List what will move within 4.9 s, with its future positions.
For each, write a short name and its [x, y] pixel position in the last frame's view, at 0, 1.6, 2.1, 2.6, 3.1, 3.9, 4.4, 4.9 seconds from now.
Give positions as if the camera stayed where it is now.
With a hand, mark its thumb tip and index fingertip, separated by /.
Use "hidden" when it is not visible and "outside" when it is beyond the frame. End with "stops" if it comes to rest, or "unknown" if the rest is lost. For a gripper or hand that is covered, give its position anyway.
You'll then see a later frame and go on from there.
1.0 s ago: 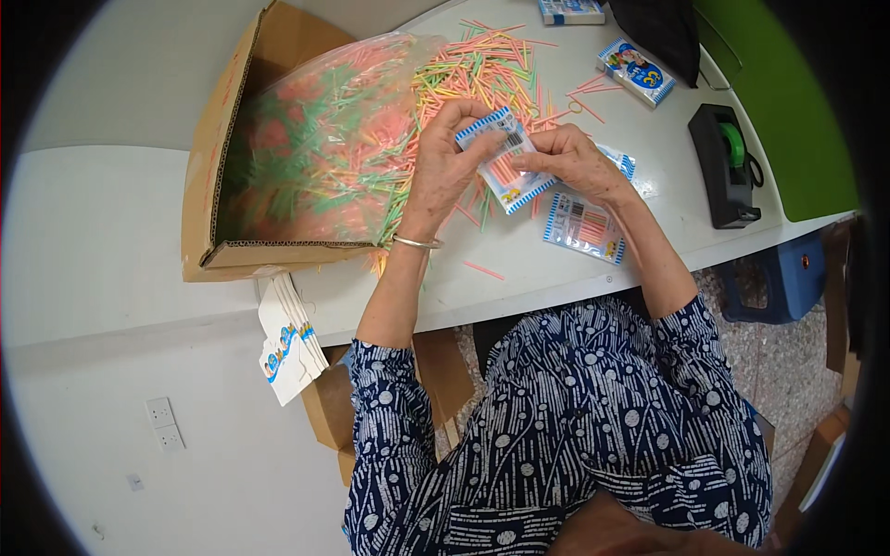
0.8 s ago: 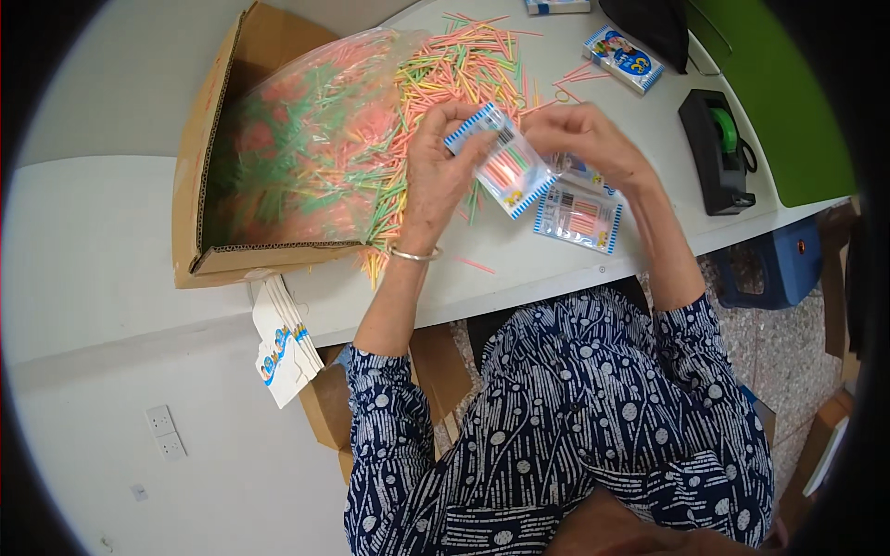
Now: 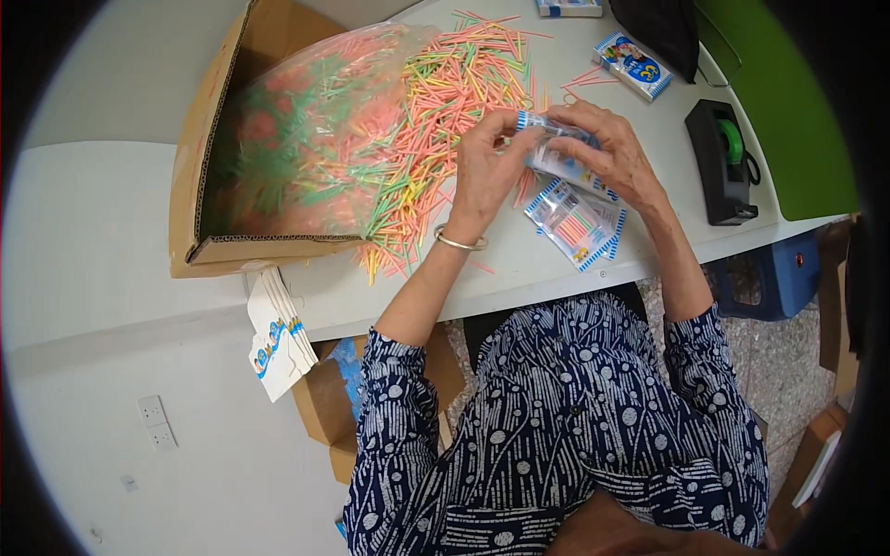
blue-edged clear plastic pouch: [562, 150] [544, 124] [546, 121] [552, 106] [502, 72] [489, 63] [498, 117] [505, 131]
bunch of colorful candy straws: hidden hidden hidden [468, 119] [456, 97] [433, 97] [397, 70] [442, 86]
left hand: [537, 136]/[529, 124] [478, 194]/[463, 120] [471, 147]/[480, 110] [468, 126]/[463, 109] [461, 74]/[468, 68] [426, 78]/[439, 77] [387, 44]/[408, 41] [439, 59]/[454, 57]
right hand: [560, 146]/[556, 118] [563, 122]/[572, 139] [564, 121]/[571, 138] [565, 108]/[573, 131] [501, 76]/[490, 70] [503, 65]/[491, 64] [514, 118]/[509, 128] [519, 131]/[508, 135]

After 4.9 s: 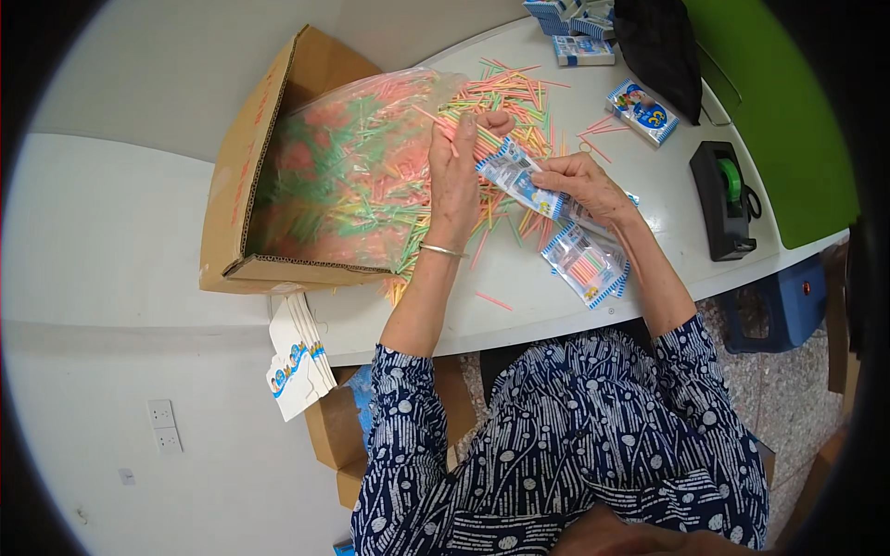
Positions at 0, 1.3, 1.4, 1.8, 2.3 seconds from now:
blue-edged clear plastic pouch: [523, 179] [522, 168] [521, 169] [529, 184] [576, 265]
bunch of colorful candy straws: [469, 136] [521, 175] [521, 176] [529, 192] [578, 271]
left hand: [467, 112]/[480, 109] [502, 141]/[508, 121] [505, 147]/[510, 124] [526, 161]/[520, 131] [567, 250]/[559, 228]
right hand: [535, 179]/[526, 182] [535, 165]/[523, 169] [536, 162]/[523, 167] [536, 184]/[533, 188] [593, 196]/[600, 176]

